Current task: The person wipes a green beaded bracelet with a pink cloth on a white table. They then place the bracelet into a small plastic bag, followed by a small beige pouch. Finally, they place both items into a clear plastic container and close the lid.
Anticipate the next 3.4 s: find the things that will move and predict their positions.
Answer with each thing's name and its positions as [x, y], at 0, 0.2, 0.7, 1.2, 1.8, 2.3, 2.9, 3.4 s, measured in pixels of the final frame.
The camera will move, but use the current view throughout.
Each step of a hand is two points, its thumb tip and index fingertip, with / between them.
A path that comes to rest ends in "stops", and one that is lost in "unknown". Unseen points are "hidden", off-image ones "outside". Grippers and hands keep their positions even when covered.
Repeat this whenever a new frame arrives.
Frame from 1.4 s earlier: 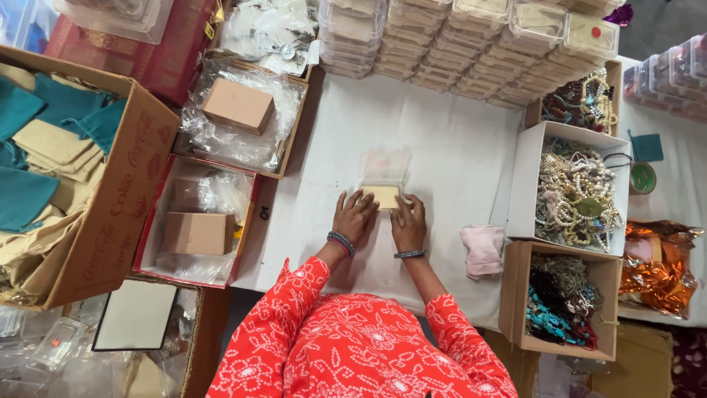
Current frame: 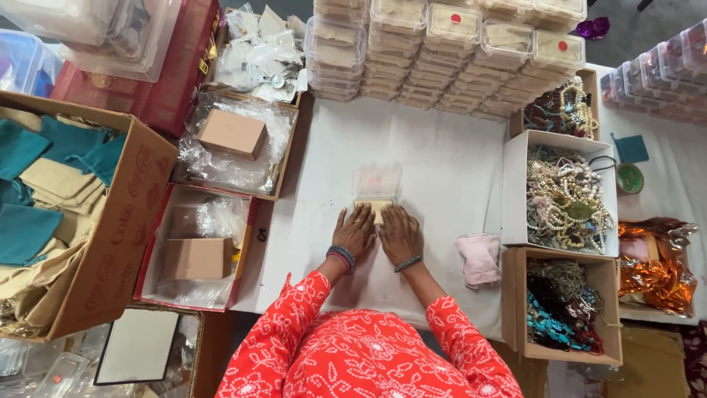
clear plastic container with red dot on lid: [376, 197] [376, 197] [379, 199] [380, 201] [379, 202] [377, 213] [375, 215] [377, 206]
left hand: [373, 234]/[372, 210] [373, 234]/[373, 211] [373, 236]/[373, 212] [372, 238]/[373, 211] [373, 241]/[373, 217] [350, 232]/[351, 217] [357, 227]/[361, 207] [362, 220]/[362, 199]
right hand: [379, 231]/[382, 211] [385, 233]/[388, 220] [383, 237]/[387, 225] [398, 201]/[408, 184] [393, 212]/[407, 191] [395, 213]/[394, 205] [389, 222]/[398, 209] [391, 213]/[397, 205]

